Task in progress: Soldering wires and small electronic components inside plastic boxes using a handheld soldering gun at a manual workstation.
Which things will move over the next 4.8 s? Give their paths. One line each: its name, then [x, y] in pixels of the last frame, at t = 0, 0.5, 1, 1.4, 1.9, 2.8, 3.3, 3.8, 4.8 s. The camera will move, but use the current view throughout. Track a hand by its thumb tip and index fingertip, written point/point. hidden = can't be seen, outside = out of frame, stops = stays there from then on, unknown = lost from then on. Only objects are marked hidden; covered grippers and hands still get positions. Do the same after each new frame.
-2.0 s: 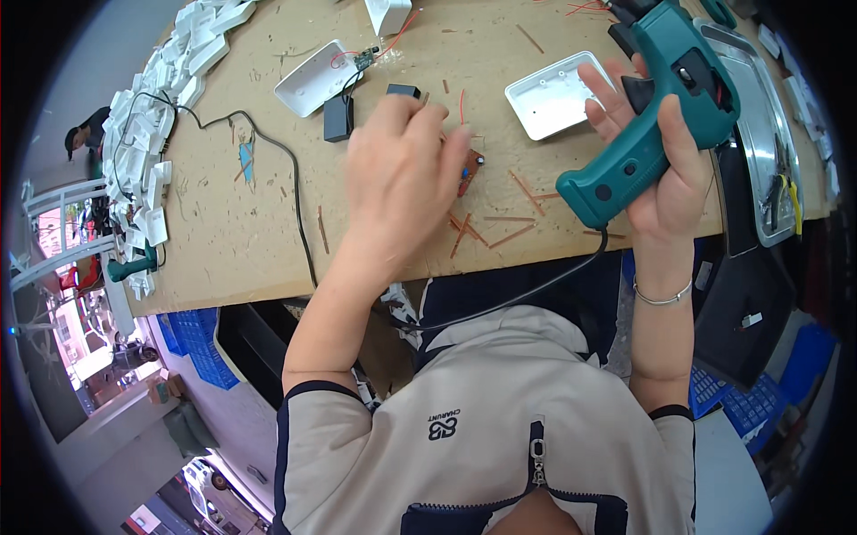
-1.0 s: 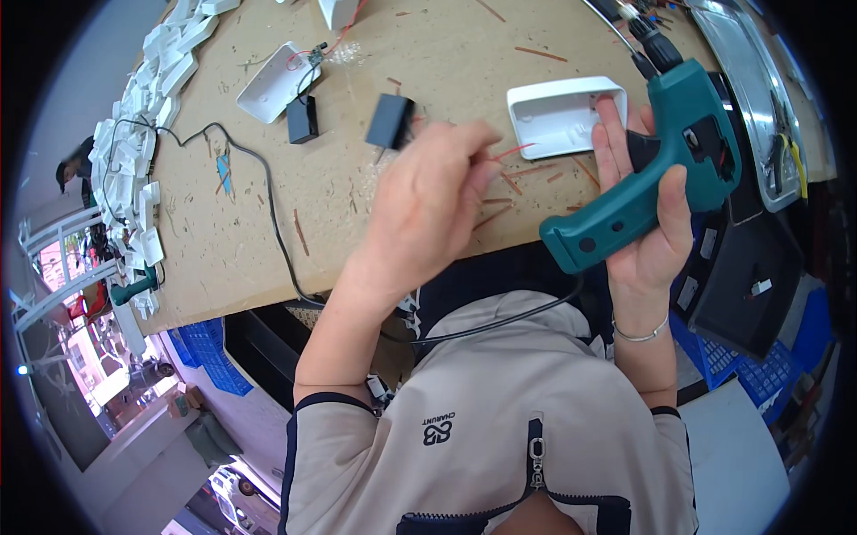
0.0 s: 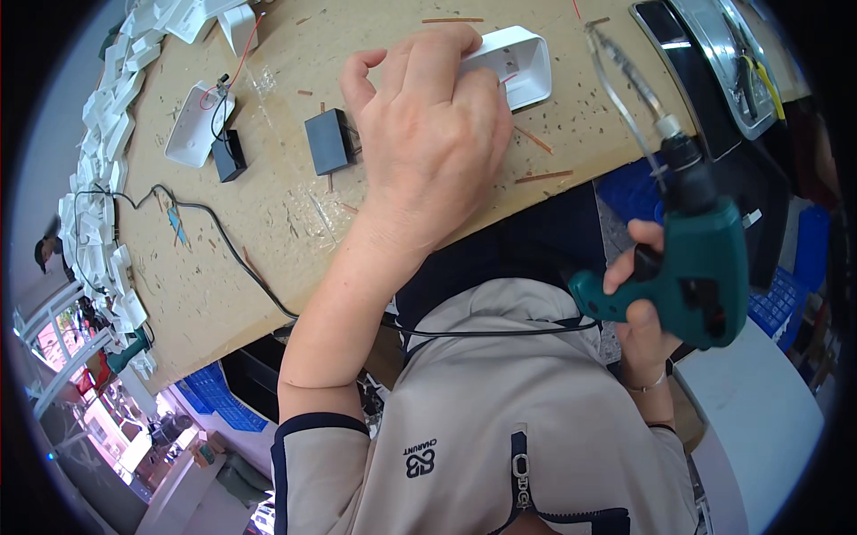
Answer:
teal soldering gun: [696, 254] [652, 254] [650, 232] [654, 226] [660, 224] [661, 223] [661, 220] [664, 220] [672, 233]
left hand: [487, 91]/[483, 88] [512, 64]/[507, 49] [521, 61]/[508, 59] [519, 60]/[510, 58] [514, 56]/[509, 52] stops
right hand: [638, 306]/[657, 211] [595, 310]/[618, 231] [594, 291]/[615, 219] [599, 286]/[619, 216] [598, 286]/[619, 226] [604, 289]/[629, 215] [601, 288]/[624, 227] [610, 285]/[638, 208] [621, 300]/[642, 217]

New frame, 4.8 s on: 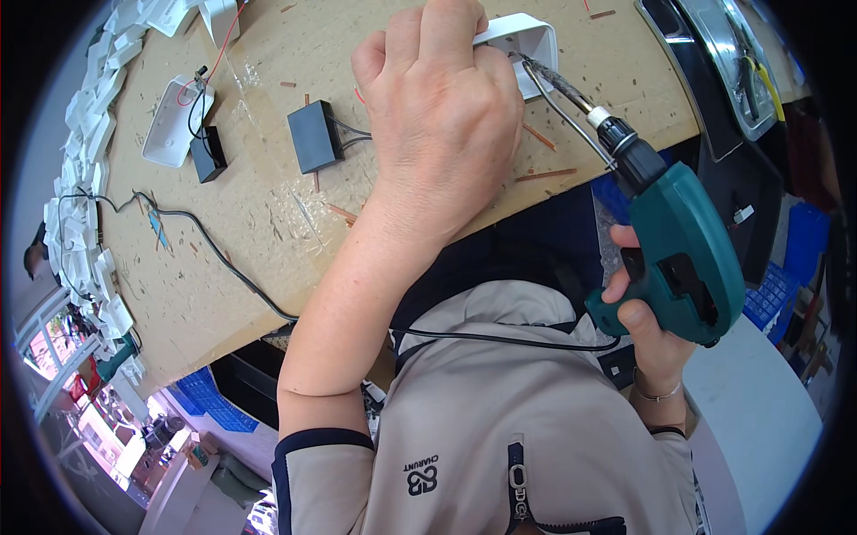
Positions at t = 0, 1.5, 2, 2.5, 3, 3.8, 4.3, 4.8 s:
teal soldering gun: [678, 237] [645, 75] [621, 86] [619, 90] [718, 228] [660, 251] [652, 224] [650, 215]
white plastic box: [509, 56] [479, 72] [457, 78] [475, 69] [481, 63] stops
circuit board with black capacitor and red wires: [315, 136] [302, 130] [298, 151] [301, 150] [306, 147] stops
left hand: [516, 48]/[506, 47] [389, 117]/[357, 93] [469, 154]/[491, 128] [471, 87]/[466, 79] [464, 72]/[459, 65] [468, 63]/[464, 61] stops
right hand: [626, 307]/[645, 218] [662, 103]/[597, 49] [631, 123]/[576, 63] [628, 117]/[572, 56] [681, 291]/[667, 170] [598, 314]/[620, 225] [593, 291]/[608, 211] [593, 284]/[614, 203]

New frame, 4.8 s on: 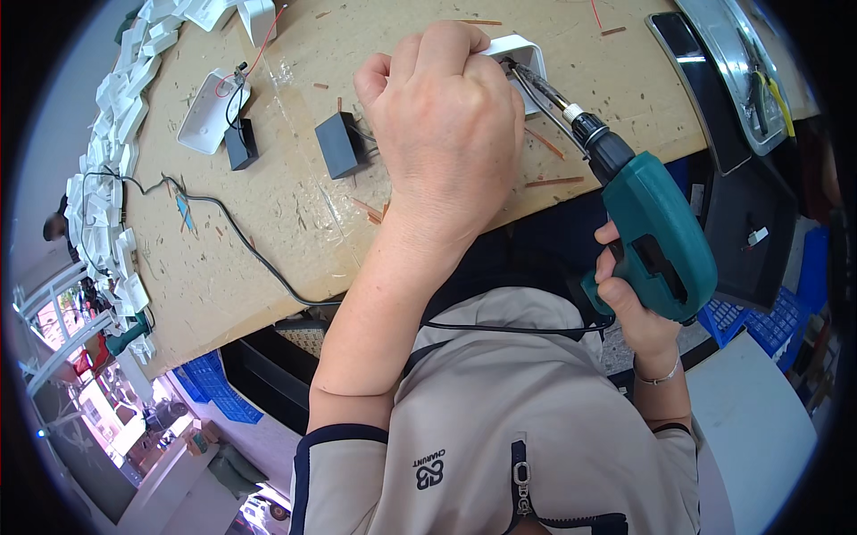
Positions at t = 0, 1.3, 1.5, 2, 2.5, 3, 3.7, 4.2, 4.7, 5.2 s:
teal soldering gun: [653, 223] [655, 228] [650, 225] [653, 229] [681, 261] [697, 256] [726, 258] [698, 204] [678, 216] [698, 223]
white plastic box: [501, 72] [502, 71] [502, 71] [501, 71] [502, 70] [501, 77] [165, 169] [213, 399] [387, 328] hidden
circuit board with black capacitor and red wires: [341, 144] [342, 145] [342, 145] [341, 145] [340, 147] [340, 144] [297, 216] [252, 392] hidden hidden
left hand: [489, 76]/[485, 73] [490, 77]/[483, 72] [490, 76]/[483, 71] [489, 77]/[484, 76] [488, 76]/[478, 71] [496, 92]/[475, 56] [152, 198]/[161, 155] [212, 399]/[207, 388] [386, 331]/[384, 328] [334, 356]/[340, 343]
right hand: [596, 287]/[621, 212] [594, 299]/[621, 219] [593, 293]/[618, 217] [592, 298]/[619, 217] [615, 326]/[640, 233] [644, 313]/[663, 221] [689, 304]/[691, 213] [682, 251]/[666, 166] [664, 263]/[653, 176] [676, 279]/[659, 183]

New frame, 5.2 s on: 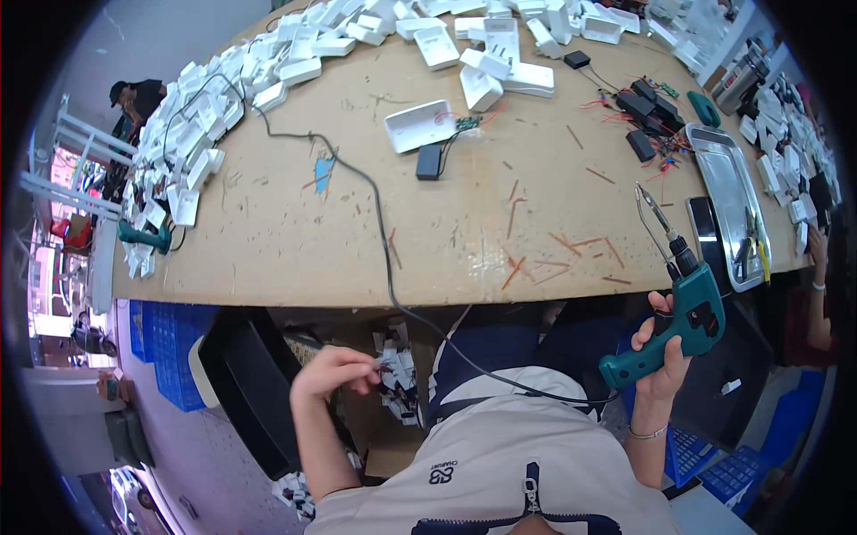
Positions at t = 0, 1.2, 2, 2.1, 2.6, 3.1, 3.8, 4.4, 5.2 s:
teal soldering gun: [691, 310] [705, 304] [711, 301] [713, 299] [704, 276] [677, 250] [680, 253] [704, 309] [673, 339]
white plastic box: [485, 63] [620, 210] [618, 195] [618, 195] [618, 195] [618, 195] [617, 212] stops
circuit board with black capacitor and red wires: [577, 59] [577, 59] [590, 56] [580, 56] [486, 174] [512, 209] [498, 237] [489, 226] [495, 221]
left hand: [369, 373]/[375, 367] [609, 214]/[619, 192] [609, 57]/[603, 51] outside [601, 187]/[605, 182] [613, 242]/[618, 235] [614, 257]/[625, 247] [609, 219]/[614, 212] [621, 208]/[620, 204]
right hand: [678, 337]/[672, 293] [695, 327]/[684, 291] [702, 323]/[689, 289] [704, 322]/[691, 286] [702, 306]/[675, 262] [680, 270]/[648, 235] [684, 265]/[658, 239] [683, 333]/[680, 291] [641, 357]/[655, 325]

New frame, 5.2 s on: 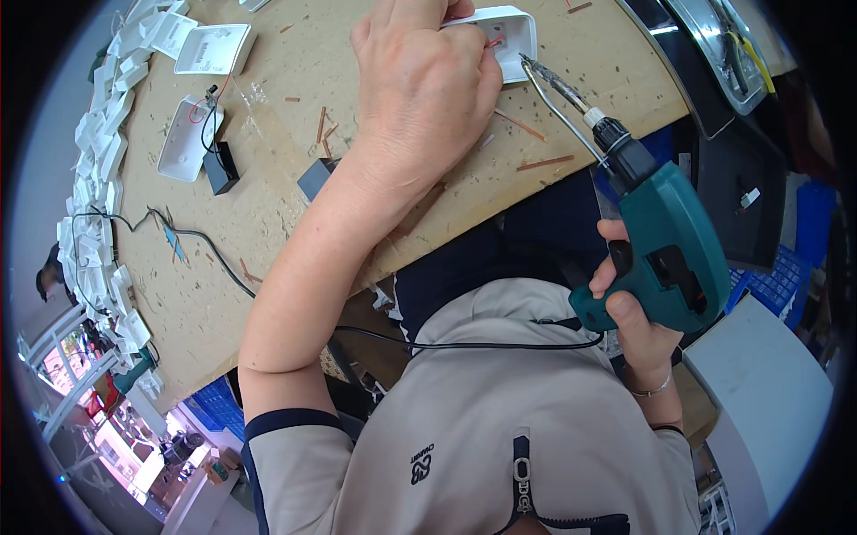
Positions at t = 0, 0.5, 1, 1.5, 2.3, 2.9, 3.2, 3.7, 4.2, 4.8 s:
teal soldering gun: [667, 241] [654, 211] [654, 202] [654, 197] [656, 197] [653, 193] [654, 194] [656, 202] [660, 215] [652, 197]
circuit board with black capacitor and red wires: [317, 179] [309, 180] [311, 179] [316, 173] [304, 182] stops
left hand: [486, 49]/[480, 43] [500, 38]/[492, 36] [484, 50]/[475, 50] [489, 46]/[480, 47] [482, 50]/[473, 50] [481, 51]/[473, 51] [485, 47]/[476, 47] [492, 46]/[482, 47] [495, 40]/[485, 41] [485, 45]/[476, 45]
right hand: [614, 295]/[632, 210] [594, 276]/[619, 198] [588, 270]/[617, 195] [589, 267]/[613, 208] [591, 270]/[627, 190] [591, 267]/[623, 194] [591, 267]/[624, 194] [592, 276]/[629, 192] [598, 285]/[630, 203] [587, 267]/[615, 209]

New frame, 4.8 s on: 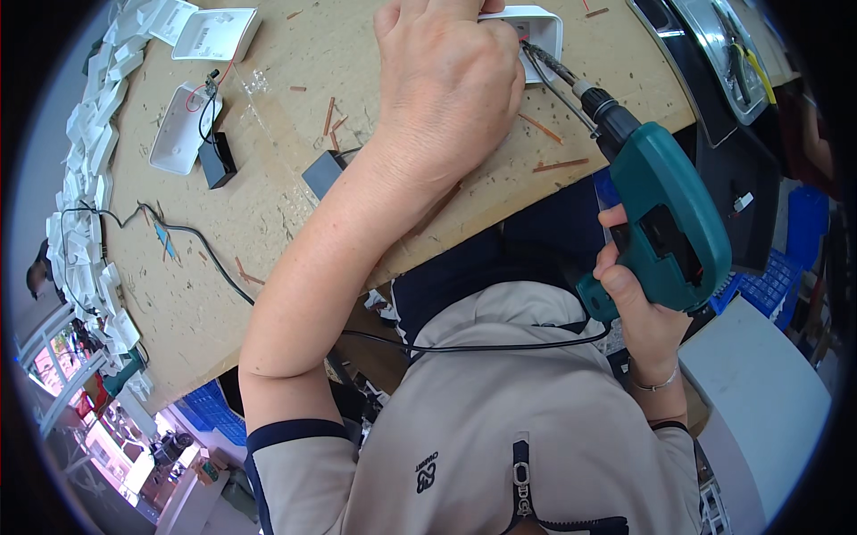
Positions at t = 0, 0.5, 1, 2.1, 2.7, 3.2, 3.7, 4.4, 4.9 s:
teal soldering gun: [664, 203] [670, 219] [707, 246] [674, 121] [660, 90] [652, 79] [727, 205] [677, 213] [676, 200]
white plastic box: [518, 44] [522, 45] [514, 44] [506, 44] [500, 47] [515, 48] stops
left hand: [508, 44]/[500, 43] [515, 42]/[505, 43] [508, 48]/[499, 48] [507, 94]/[527, 74] [510, 91]/[515, 78] [512, 59]/[513, 50] [532, 31]/[531, 25] [535, 30]/[530, 29] [528, 27]/[526, 30]
right hand: [600, 270]/[628, 213] [609, 288]/[637, 205] [651, 307]/[679, 207] [691, 174]/[619, 86] [666, 117]/[602, 61] [662, 99]/[599, 51] [703, 267]/[683, 160] [623, 276]/[637, 198] [614, 265]/[637, 192]

